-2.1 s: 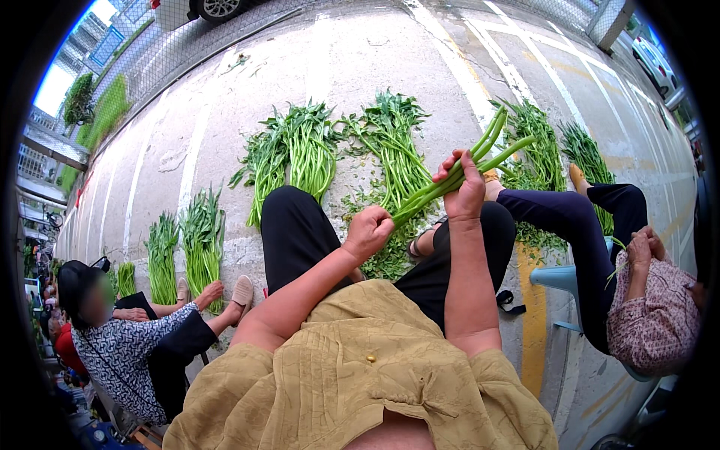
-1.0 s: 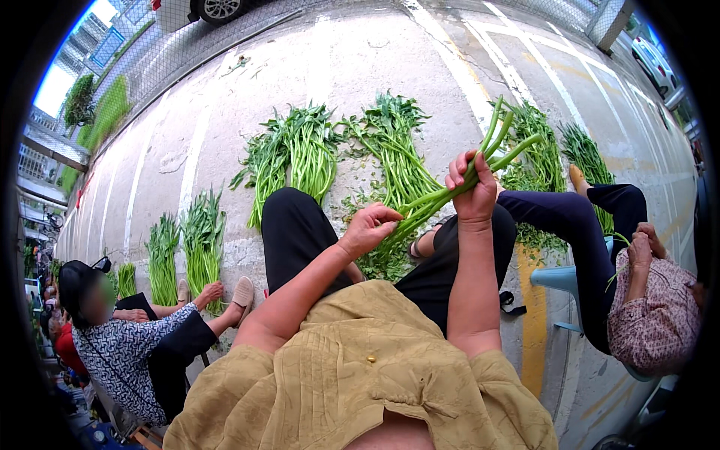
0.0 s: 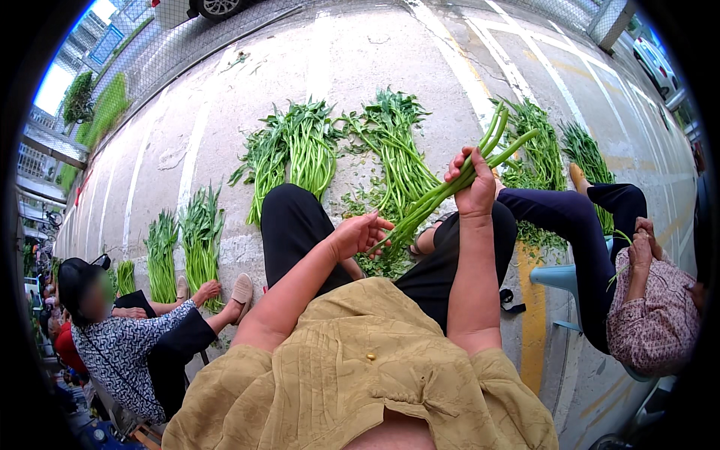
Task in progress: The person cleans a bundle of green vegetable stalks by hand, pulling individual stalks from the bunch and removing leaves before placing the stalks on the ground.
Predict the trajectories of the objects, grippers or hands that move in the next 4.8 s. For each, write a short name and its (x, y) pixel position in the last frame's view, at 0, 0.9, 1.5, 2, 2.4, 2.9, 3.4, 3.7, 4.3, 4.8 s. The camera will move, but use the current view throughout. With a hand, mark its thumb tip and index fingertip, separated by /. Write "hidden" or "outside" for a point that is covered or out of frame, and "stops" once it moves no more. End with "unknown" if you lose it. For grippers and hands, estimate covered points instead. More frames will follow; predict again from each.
left hand: (376, 213)/(390, 227) (376, 235)/(375, 240) (373, 249)/(365, 247) (386, 233)/(384, 227) (385, 229)/(383, 227) (360, 218)/(358, 226) (391, 231)/(383, 228) (391, 236)/(388, 228) stops
right hand: (479, 149)/(466, 151) (489, 151)/(476, 151) (495, 151)/(483, 151) (490, 150)/(477, 150) (490, 150)/(477, 150) (500, 152)/(488, 151) (492, 151)/(479, 151) stops

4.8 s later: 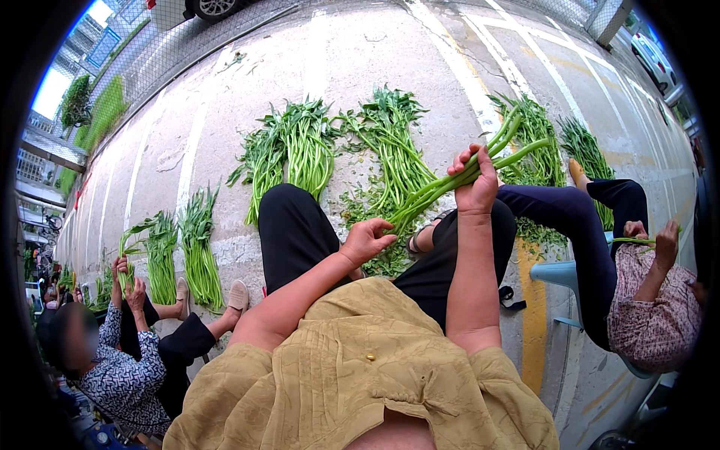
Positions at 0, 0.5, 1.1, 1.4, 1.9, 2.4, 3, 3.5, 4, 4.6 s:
left hand: (393, 236)/(390, 229) (391, 232)/(388, 229) (380, 226)/(380, 224) (352, 213)/(352, 216) (381, 224)/(375, 219) (384, 224)/(384, 220) (378, 234)/(374, 233) (383, 239)/(379, 233) (390, 227)/(388, 225) (379, 227)/(378, 225)
right hand: (486, 147)/(474, 148) (482, 147)/(469, 148) (490, 148)/(477, 147) (501, 149)/(490, 148) (496, 149)/(484, 149) (492, 148)/(479, 148) (483, 148)/(470, 149) (489, 147)/(476, 148) (479, 147)/(466, 148) (476, 147)/(463, 149)

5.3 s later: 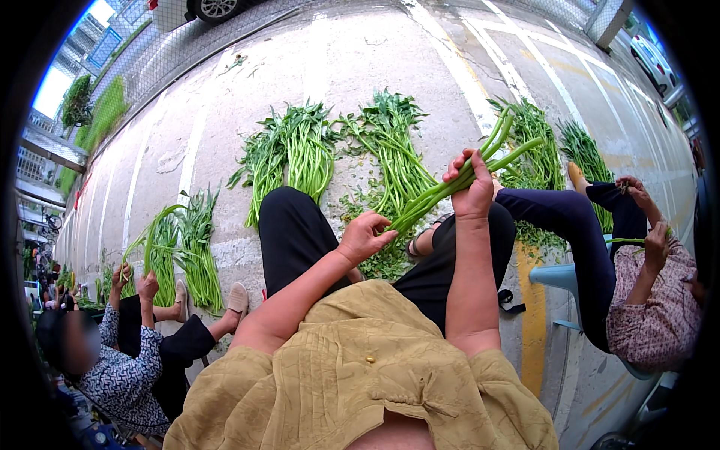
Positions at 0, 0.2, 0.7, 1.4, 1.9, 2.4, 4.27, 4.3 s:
bundle of green vegetable stalks: (451, 186) (451, 186) (451, 187) (449, 188) (449, 188) (452, 188) (380, 162) (374, 161)
left hand: (393, 232)/(387, 227) (391, 230)/(388, 226) (384, 228)/(384, 230) (392, 234)/(386, 230) (384, 229)/(385, 230) (375, 237)/(378, 237) (397, 164)/(399, 173) (391, 156)/(393, 166)
right hand: (480, 152)/(467, 152) (478, 152)/(465, 152) (478, 153)/(465, 154) (476, 154)/(463, 155) (474, 154)/(461, 155) (480, 154)/(468, 154) (400, 132)/(402, 139) (403, 135)/(406, 140)

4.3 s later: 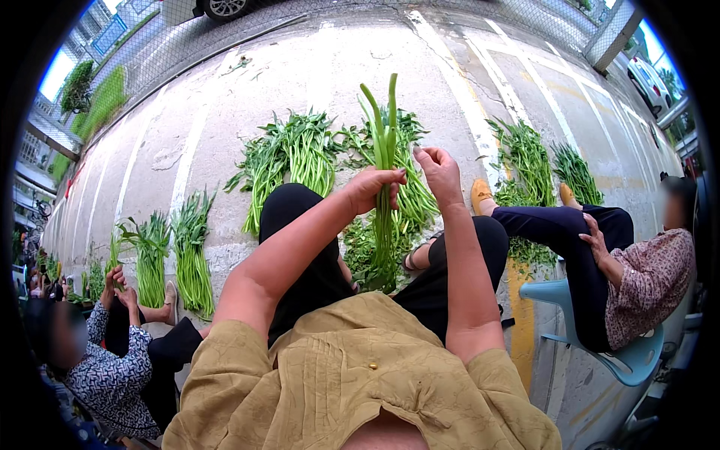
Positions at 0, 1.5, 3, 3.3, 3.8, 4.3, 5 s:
bundle of green vegetable stalks: (384, 174) (340, 159) (356, 164) (345, 172) (344, 169) (355, 171) (360, 171)
left hand: (401, 171)/(401, 180) (333, 125)/(340, 136) (373, 156)/(375, 174) (347, 145)/(352, 163) (353, 153)/(358, 171) (367, 157)/(371, 175) (376, 161)/(377, 177)
right hand: (415, 151)/(416, 156) (385, 212)/(384, 209) (395, 205)/(394, 208) (418, 201)/(416, 199) (388, 209)/(389, 205) (387, 212)/(387, 209) (394, 204)/(393, 208)

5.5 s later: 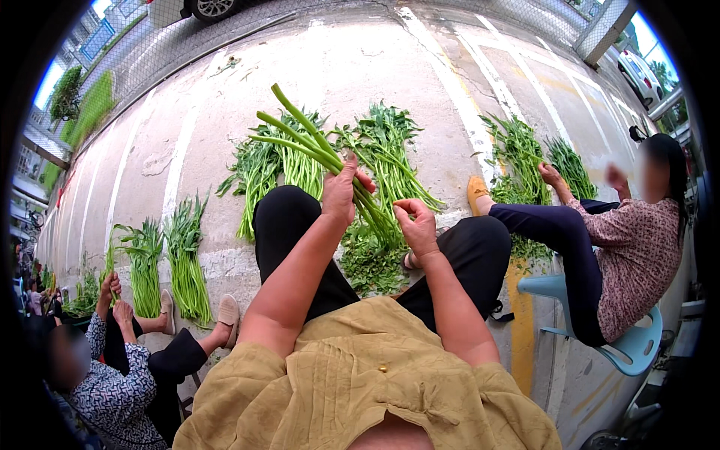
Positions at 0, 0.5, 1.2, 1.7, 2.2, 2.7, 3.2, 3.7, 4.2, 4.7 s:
bundle of green vegetable stalks: (347, 175) (357, 175) (367, 176) (344, 175) (356, 175) (361, 177) (365, 178) (348, 175) (358, 176) (367, 177)
left hand: (351, 154)/(359, 173) (371, 162)/(375, 179) (387, 171)/(386, 185) (347, 151)/(353, 167) (367, 162)/(372, 175) (375, 164)/(378, 179) (382, 168)/(384, 181) (354, 153)/(356, 166) (370, 162)/(374, 177) (381, 165)/(385, 183)
right hand: (398, 208)/(398, 205) (390, 213)/(391, 209) (395, 209)/(394, 211) (412, 204)/(412, 199) (394, 209)/(396, 207) (392, 211)/(393, 210) (401, 205)/(401, 206) (418, 205)/(416, 203) (402, 207)/(403, 205) (397, 208)/(398, 206)

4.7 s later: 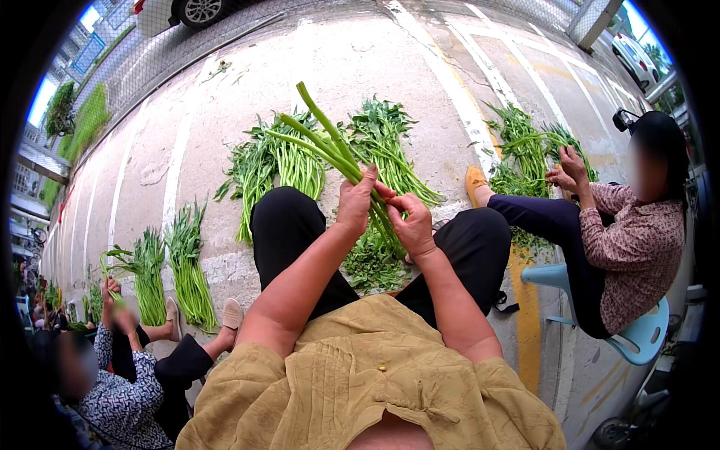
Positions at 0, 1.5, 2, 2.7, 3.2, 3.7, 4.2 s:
bundle of green vegetable stalks: (358, 177) (323, 177) (355, 180) (366, 181) (369, 182) (340, 175) (350, 179)
left hand: (371, 164)/(377, 181) (317, 150)/(329, 163) (365, 164)/(376, 182) (382, 172)/(385, 186) (388, 175)/(391, 188) (348, 152)/(352, 162) (351, 156)/(370, 173)
right hand: (391, 206)/(391, 203) (432, 186)/(431, 185) (395, 204)/(396, 201) (394, 206)/(395, 203) (397, 203)/(398, 205) (421, 197)/(421, 197) (398, 206)/(404, 202)

